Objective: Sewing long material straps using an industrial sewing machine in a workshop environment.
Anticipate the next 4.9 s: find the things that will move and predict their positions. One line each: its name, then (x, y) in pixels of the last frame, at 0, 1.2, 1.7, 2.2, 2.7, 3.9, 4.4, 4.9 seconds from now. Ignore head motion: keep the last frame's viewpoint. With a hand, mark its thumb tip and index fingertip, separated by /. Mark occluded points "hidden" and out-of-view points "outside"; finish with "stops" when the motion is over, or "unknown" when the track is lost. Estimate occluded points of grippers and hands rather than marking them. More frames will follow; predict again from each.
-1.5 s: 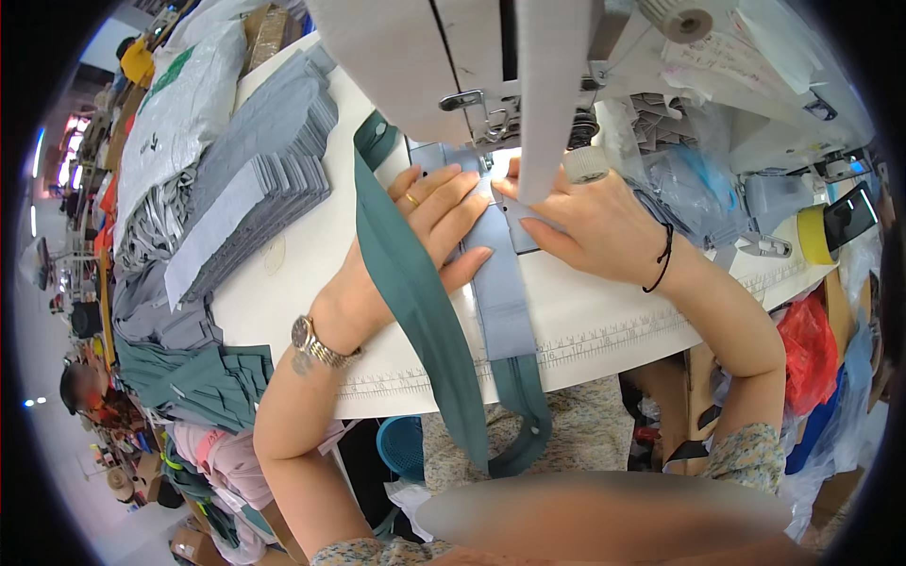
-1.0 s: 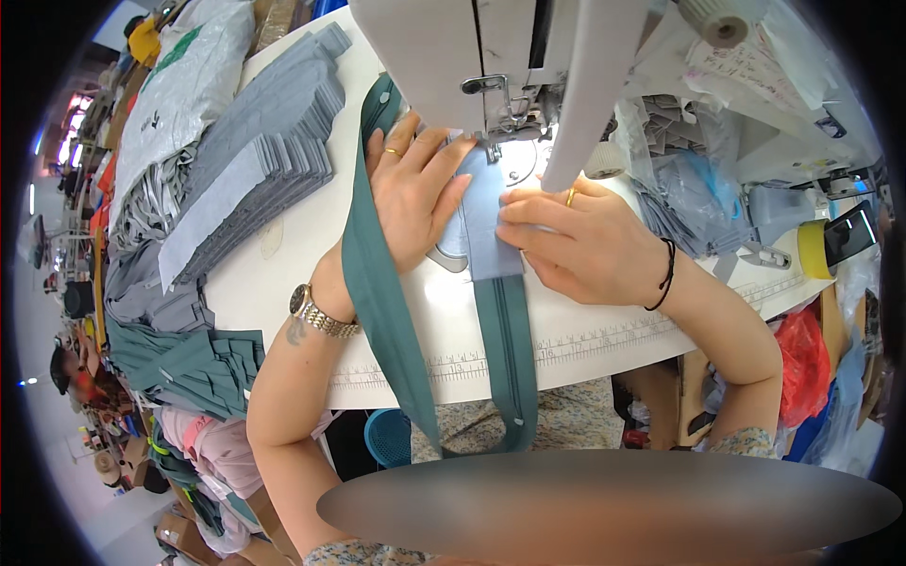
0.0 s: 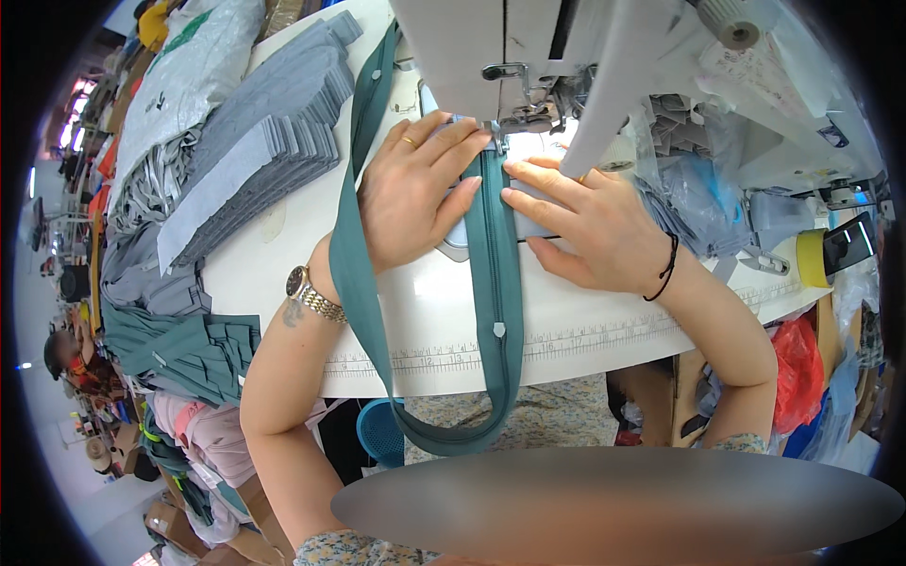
green zipper loop with grey fabric band: (418, 424) (407, 132) hidden hidden hidden hidden hidden hidden
grey fabric strip: hidden hidden hidden (820, 246) (775, 318) (507, 336) stops
small blue-grey fabric piece: hidden hidden hidden hidden hidden (664, 183) (652, 183) (502, 208)
left hand: (472, 183)/(480, 144) (401, 88)/(420, 58) (460, 213)/(479, 179) (454, 206)/(470, 174) (537, 254)/(546, 237) (626, 202)/(632, 198) (619, 220)/(620, 216) (483, 232)/(477, 241)
right hand: (539, 239)/(513, 196) (524, 228)/(505, 175) (540, 245)/(526, 224) (743, 219)/(745, 203) (634, 309)/(637, 295) (679, 190)/(681, 186) (669, 192)/(675, 186) (657, 204)/(666, 187)

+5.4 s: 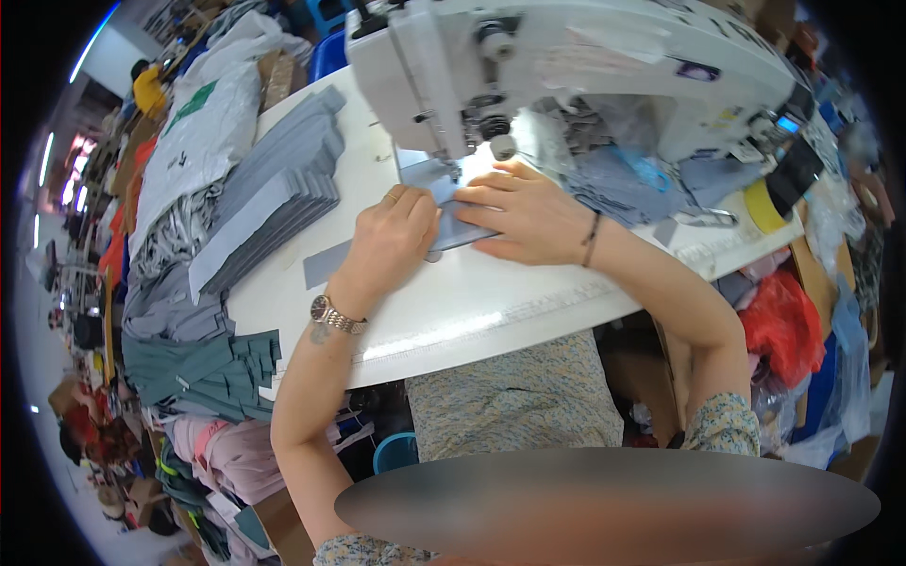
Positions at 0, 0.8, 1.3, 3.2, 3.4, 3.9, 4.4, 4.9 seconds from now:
long green zipper strap: hidden hidden hidden (256, 338) (267, 324) (268, 318) (278, 322) (248, 340)
grey fabric strip: (354, 256) (347, 227) (351, 227) (329, 239) (341, 222) (338, 217) (324, 241) hidden
small blue-grey fabric piece: (444, 194) (456, 203) (463, 203) hidden hidden hidden hidden hidden
light grey fabric strip: hidden hidden hidden hidden hidden (227, 238) (227, 238) (296, 240)
left hand: (432, 214)/(426, 214) (439, 222)/(447, 210) (447, 224)/(456, 213) (420, 232)/(434, 203) (420, 236)/(433, 212) (424, 240)/(438, 210) (284, 208)/(280, 194) (371, 222)/(378, 204)
right hand: (480, 245)/(461, 213) (493, 236)/(474, 219) (499, 232)/(481, 220) (496, 236)/(480, 214) (492, 248)/(480, 222) (495, 233)/(478, 209) (499, 228)/(479, 207) (495, 225)/(478, 205)

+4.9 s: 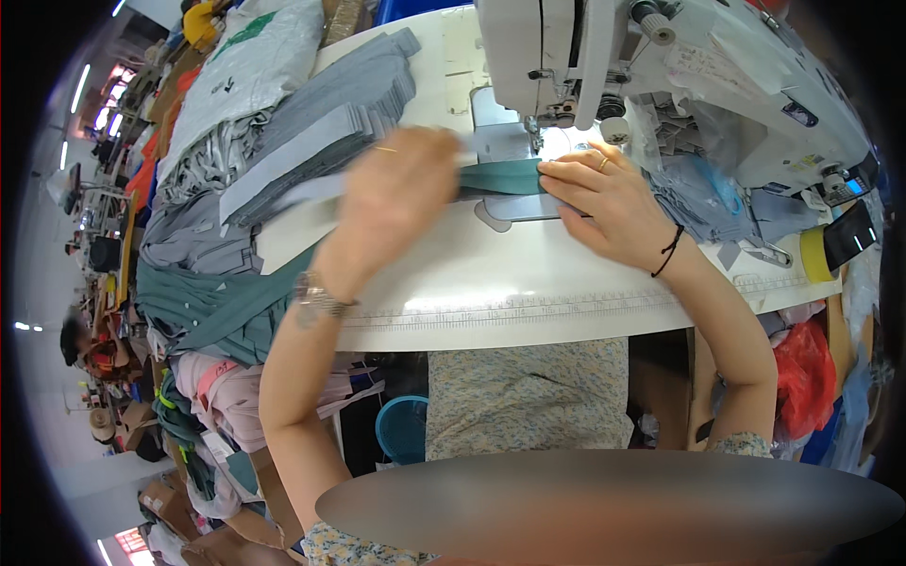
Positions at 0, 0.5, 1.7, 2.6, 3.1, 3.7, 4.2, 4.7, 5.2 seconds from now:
long green zipper strap: (276, 283) (300, 267) (310, 253) (345, 236) (250, 287) (322, 241) (282, 257) (250, 205) (284, 213)
light grey fabric strip: (354, 181) (427, 186) (443, 157) (437, 157) (436, 149) stops
left hand: (438, 177)/(451, 159) (508, 204)/(521, 185) (506, 184)/(526, 172) (478, 170)/(501, 151) (306, 252)/(303, 239) (323, 244)/(312, 239) (264, 157)/(283, 165) (236, 114)/(251, 108) (452, 215)/(478, 197)
right hand: (565, 208)/(551, 183) (561, 218)/(549, 193) (558, 209)/(554, 167) (532, 199)/(539, 172) (566, 195)/(558, 171) (406, 362)/(378, 328) (412, 472)/(415, 456) (377, 229)/(356, 195) (433, 320)/(426, 280)

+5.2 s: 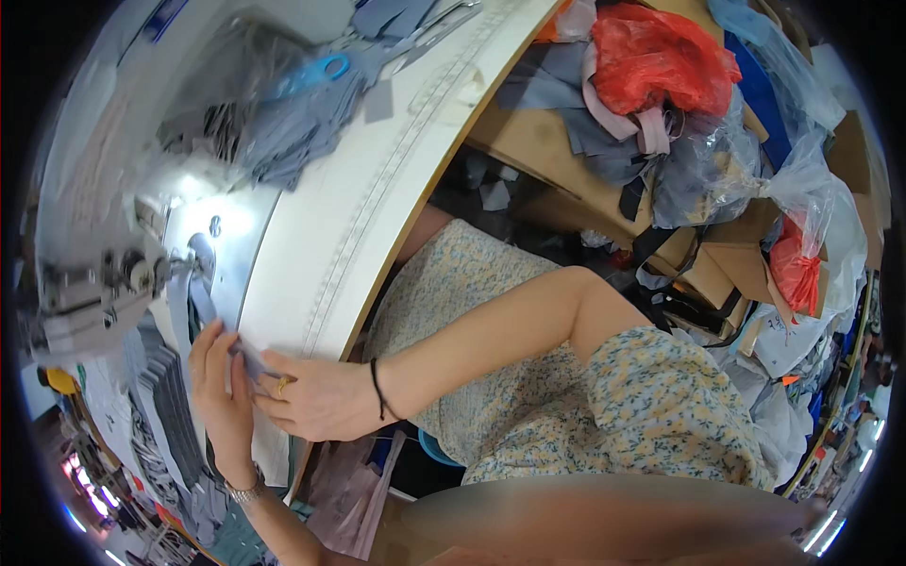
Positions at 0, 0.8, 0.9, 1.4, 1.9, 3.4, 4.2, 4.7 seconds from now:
long green zipper strap: (192, 472) (209, 450) (221, 478) (218, 512) (206, 495) (214, 500) (222, 506) (228, 510)
grey fabric strip: hidden (217, 324) (216, 328) (222, 323) (247, 334) hidden hidden hidden
left hand: (234, 361)/(228, 335) (258, 424)/(245, 413) (261, 415)/(251, 402) (284, 393)/(257, 378) (218, 332)/(202, 313) (236, 326)/(216, 303) (232, 325)/(218, 301) (228, 320)/(215, 300)
right hand: (305, 423)/(274, 408) (289, 372)/(263, 350) (296, 367)/(253, 346) (303, 331)/(239, 332) (295, 335)/(244, 316) (279, 300)/(245, 296) (256, 266)/(237, 273) (254, 268)/(233, 272)

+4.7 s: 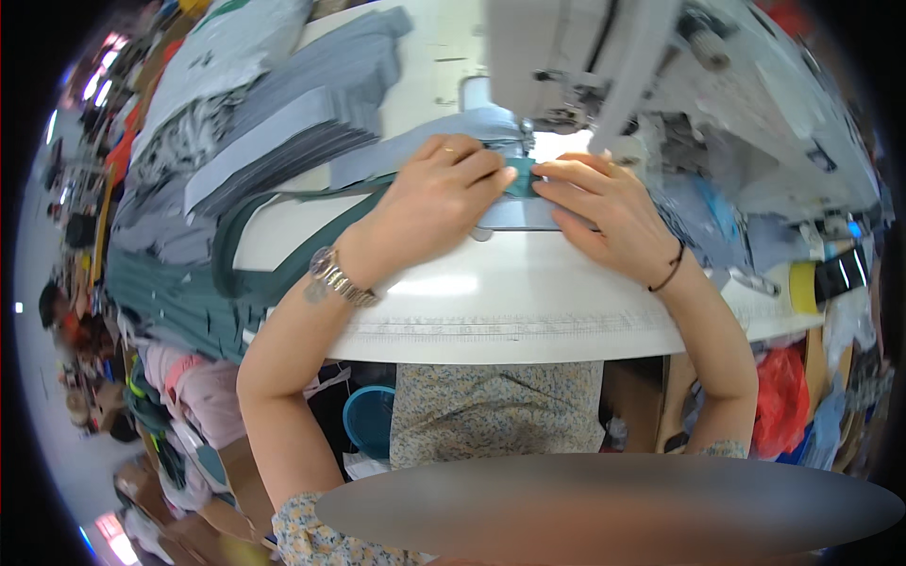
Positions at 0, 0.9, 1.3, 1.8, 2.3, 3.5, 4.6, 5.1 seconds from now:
long green zipper strap: (224, 269) (269, 248) (263, 254) (230, 264) stops
thin grey ribbon: hidden (202, 173) (194, 180) (561, 417) (550, 211) (508, 204) (542, 201) (536, 196)
left hand: (489, 194)/(507, 172) (190, 170)/(193, 161) (183, 187)/(181, 181) (483, 398)/(487, 390) (519, 247)/(528, 239) (472, 200)/(472, 192) (521, 199)/(526, 191) (518, 201)/(520, 192)
right hand: (563, 214)/(548, 189) (591, 200)/(574, 182) (587, 205)/(571, 184) (567, 199)/(556, 181) (556, 211)/(548, 182) stops

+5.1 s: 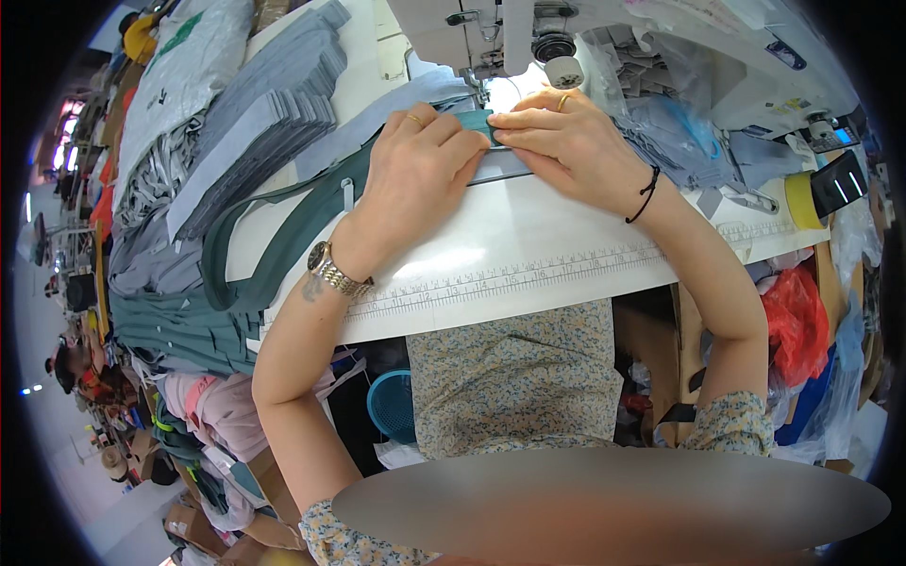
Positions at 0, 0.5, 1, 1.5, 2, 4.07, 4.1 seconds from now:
light grey fabric strip: (368, 122) (368, 122) (368, 122) (368, 122) (384, 117) (409, 86) (405, 86)
thin grey ribbon: (493, 147) (474, 124) (479, 122) (383, 168) (383, 169) hidden hidden
left hand: (475, 156)/(474, 147) (442, 154)/(459, 127) (449, 155)/(460, 134) (341, 149)/(340, 130) (328, 160)/(321, 140) (456, 139)/(477, 123) (455, 139)/(476, 122)
right hand: (518, 153)/(503, 136) (520, 157)/(500, 141) (521, 156)/(502, 140) (526, 150)/(506, 131) (523, 147)/(497, 130) (517, 172)/(504, 134) (516, 173)/(503, 132)

